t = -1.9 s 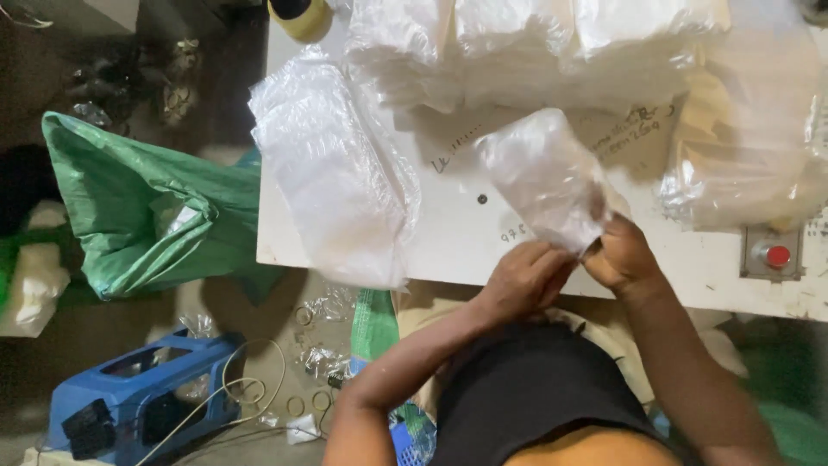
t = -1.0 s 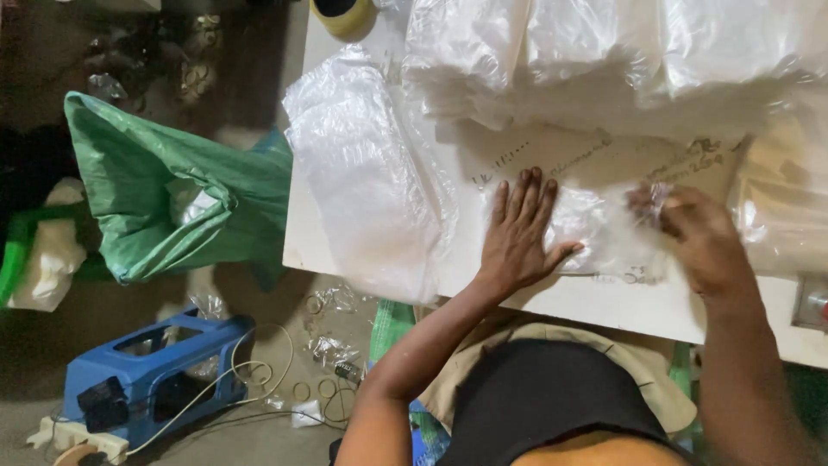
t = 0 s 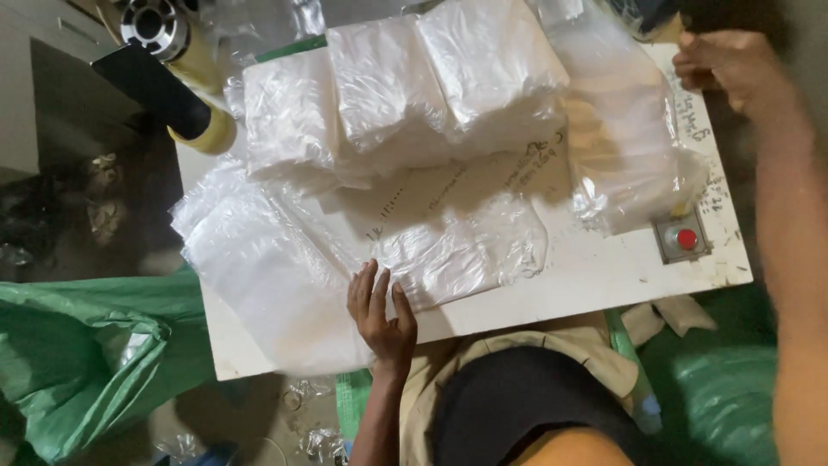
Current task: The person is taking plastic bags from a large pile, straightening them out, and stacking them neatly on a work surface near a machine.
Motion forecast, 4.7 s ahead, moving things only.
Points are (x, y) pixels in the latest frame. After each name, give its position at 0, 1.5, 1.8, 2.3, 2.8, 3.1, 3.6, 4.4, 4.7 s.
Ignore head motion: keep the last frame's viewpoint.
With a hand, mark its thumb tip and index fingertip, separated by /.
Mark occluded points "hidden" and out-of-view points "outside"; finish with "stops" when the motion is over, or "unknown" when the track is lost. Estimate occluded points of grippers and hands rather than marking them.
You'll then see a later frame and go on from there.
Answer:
folded bundle of white plastic bags: (450, 254) (450, 254) (450, 254) hidden hidden hidden (462, 303) (684, 209) (533, 275)
bundle of translucent plastic bags: (627, 136) (525, 385) (489, 293) (445, 263) (454, 261) (459, 258) (468, 267) hidden hidden
single clear plastic bag: hidden hidden hidden hidden hidden hidden (365, 317) (477, 259) (469, 283)
left hand: (393, 285)/(384, 270) (457, 331)/(504, 345) (394, 304)/(422, 269) (418, 270)/(382, 247) (429, 261)/(401, 232) (421, 265)/(385, 237) (371, 308)/(353, 301) (437, 244)/(471, 241) (450, 276)/(447, 267)
right hand: (674, 52)/(679, 48) (543, 397)/(496, 343) (505, 286)/(502, 274) (447, 266)/(453, 226) (430, 257)/(433, 207) (476, 240)/(473, 232) (475, 300)/(461, 273) (682, 216)/(707, 195) (554, 306)/(535, 265)

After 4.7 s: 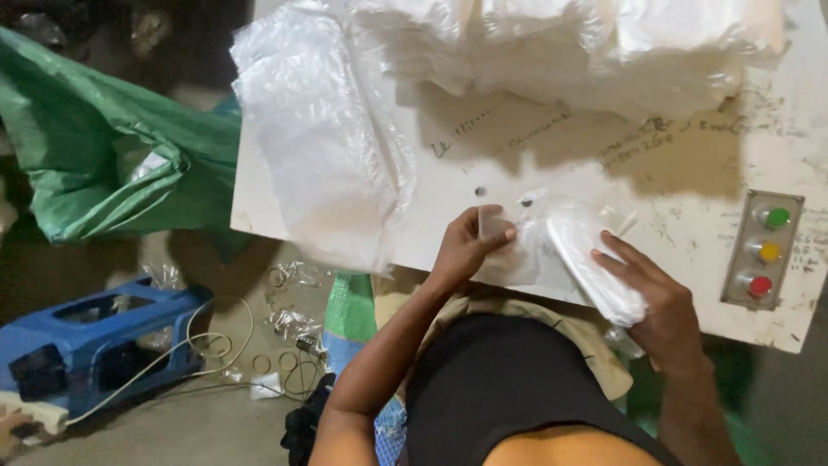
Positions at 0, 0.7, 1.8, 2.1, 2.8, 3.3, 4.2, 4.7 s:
folded bundle of white plastic bags: (591, 259) (587, 233) (559, 204) (559, 179) (537, 192) (539, 196) (527, 271) (531, 276)
single clear plastic bag: (520, 239) (520, 248) (531, 172) hidden hidden hidden hidden hidden
left hand: (506, 225)/(502, 216) (498, 212)/(497, 220) (569, 229)/(564, 210) (571, 257)/(573, 260) (534, 269)/(526, 218) (515, 213)/(523, 171) (528, 233)/(518, 211) (529, 231)/(520, 216)
right hand: (600, 297)/(604, 250) (626, 159)/(673, 131) (579, 216)/(579, 211) (603, 211)/(572, 212) (627, 188)/(628, 190) (518, 203)/(527, 153) (557, 236)/(557, 203) (542, 232)/(537, 219)

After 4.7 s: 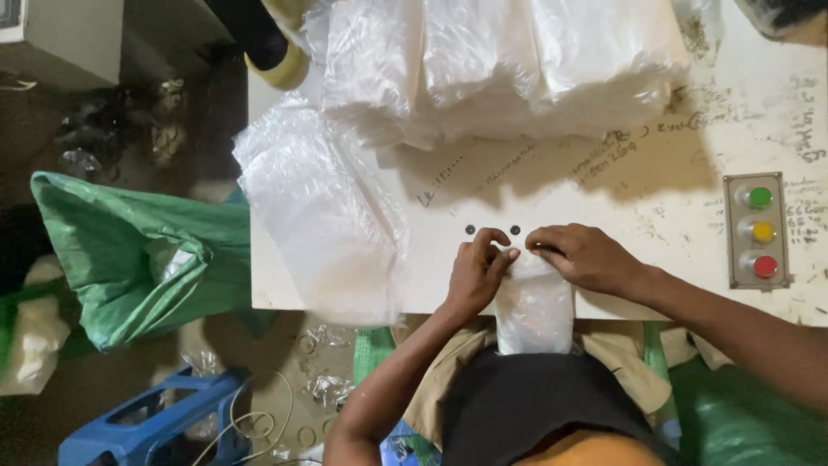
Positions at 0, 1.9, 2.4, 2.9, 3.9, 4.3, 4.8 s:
folded bundle of white plastic bags: (534, 300) (496, 235) (521, 230) (555, 191) (499, 47) hidden hidden
bundle of white plastic bags: hidden hidden hidden hidden outside outside (227, 175)
bundle of translucent plastic bags: hidden hidden hidden hidden outside outside (723, 47)
left hand: (521, 258)/(510, 246) (536, 245)/(537, 247) (533, 239)/(533, 236) (527, 323)/(516, 281) (246, 14)/(322, 52) (335, 27)/(304, 21) (219, 205)/(169, 240)

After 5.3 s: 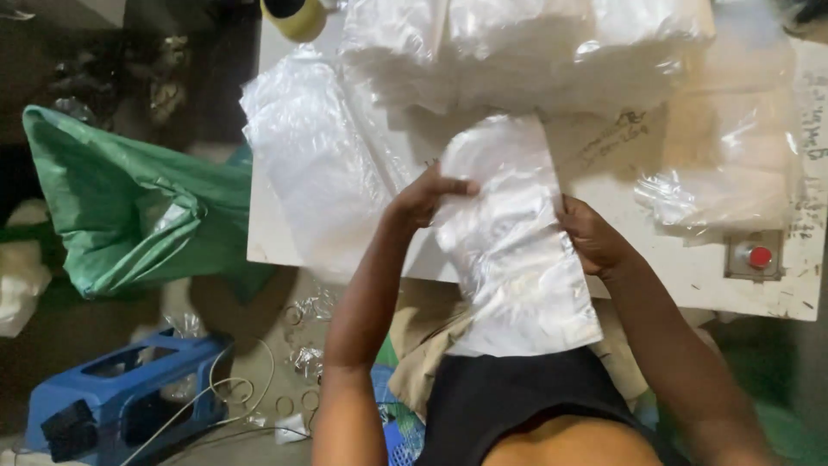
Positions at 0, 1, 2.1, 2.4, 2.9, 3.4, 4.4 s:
bundle of white plastic bags: (515, 239) (516, 218) (520, 227) (534, 231) (746, 200) (585, 239) (551, 227)
single clear plastic bag: hidden hidden hidden (367, 264) (541, 208) (522, 228) (503, 253)
left hand: (463, 180)/(471, 171) (491, 249)/(491, 243) (478, 225)/(458, 199) (346, 251)/(341, 255) (493, 194)/(513, 205) (517, 250)/(482, 197) (493, 232)/(485, 239)
right hand: (565, 215)/(529, 200) (554, 263)/(550, 234) (530, 245)/(535, 232) (552, 248)/(554, 216) (745, 226)/(770, 201) (591, 284)/(583, 245) (549, 248)/(556, 220)

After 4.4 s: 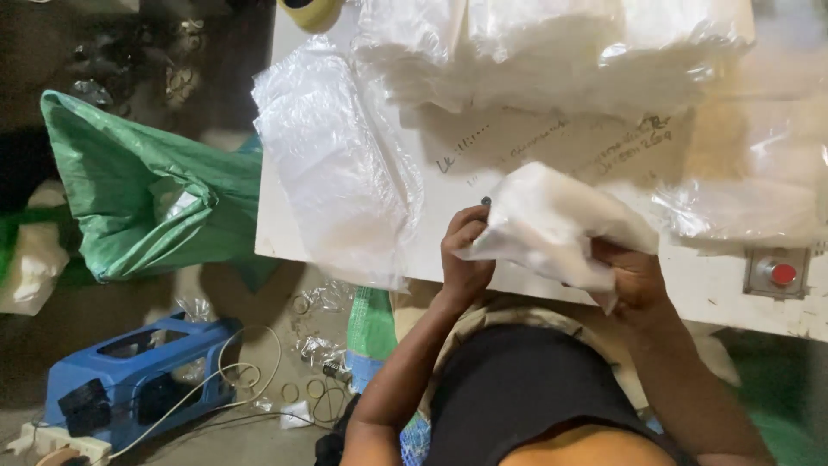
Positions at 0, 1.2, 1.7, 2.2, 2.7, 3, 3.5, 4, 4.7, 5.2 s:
bundle of white plastic bags: (563, 230) (507, 174) (501, 203) (514, 182) (508, 184) (508, 184) (508, 184) (508, 184) (508, 184) hidden
bundle of translucent plastic bags: (750, 155) (750, 155) (750, 155) (750, 155) (750, 155) (763, 138) (687, 312) (590, 366) (536, 242) (491, 193)
single clear plastic bag: (511, 252) (524, 200) (548, 209) hidden hidden hidden hidden hidden hidden hidden
left hand: (503, 231)/(494, 237) (562, 281)/(566, 276) (513, 210)/(502, 168) (488, 199)/(477, 158) (465, 203)/(453, 175) (475, 213)/(472, 197) (616, 249)/(653, 244) (524, 317)/(539, 335) (448, 236)/(462, 211) (477, 199)/(447, 154)
right hand: (559, 251)/(569, 222) (533, 182)/(506, 204) (578, 201)/(567, 182) (440, 217)/(447, 154) outside (734, 110)/(815, 81) (717, 336)/(707, 307) (604, 344)/(527, 323) (540, 250)/(574, 234) (522, 197)/(555, 149)

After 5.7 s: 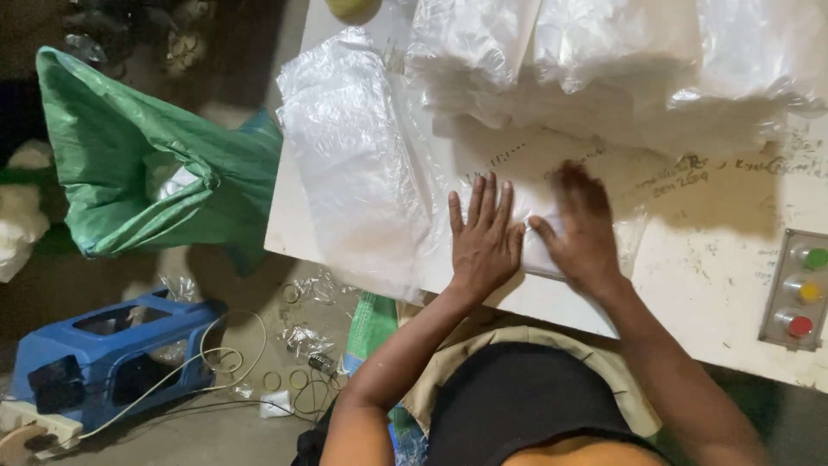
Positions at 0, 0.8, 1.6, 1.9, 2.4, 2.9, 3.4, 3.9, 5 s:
bundle of white plastic bags: hidden (515, 293) outside (638, 299) (640, 304) (654, 308) (640, 293) (594, 295) (612, 275)
bundle of translucent plastic bags: (543, 236) (532, 255) hidden hidden hidden hidden hidden hidden hidden
single clear plastic bag: hidden hidden (575, 269) (578, 260) (576, 244) (568, 273) (577, 263) (557, 238) (567, 236)
left hand: (523, 225)/(512, 184) (469, 263)/(454, 239) (544, 220)/(565, 229) (554, 253)/(540, 232) (559, 229)/(533, 206) (528, 247)/(515, 241) (545, 236)/(542, 238) (549, 254)/(545, 250) (597, 272)/(596, 269)
right hand: (527, 225)/(555, 178) (527, 284)/(527, 266) (815, 312)/outside (648, 339)/(647, 292) (638, 341)/(637, 287) (660, 341)/(663, 290) (645, 335)/(654, 273) (634, 346)/(625, 305) (602, 283)/(607, 255)

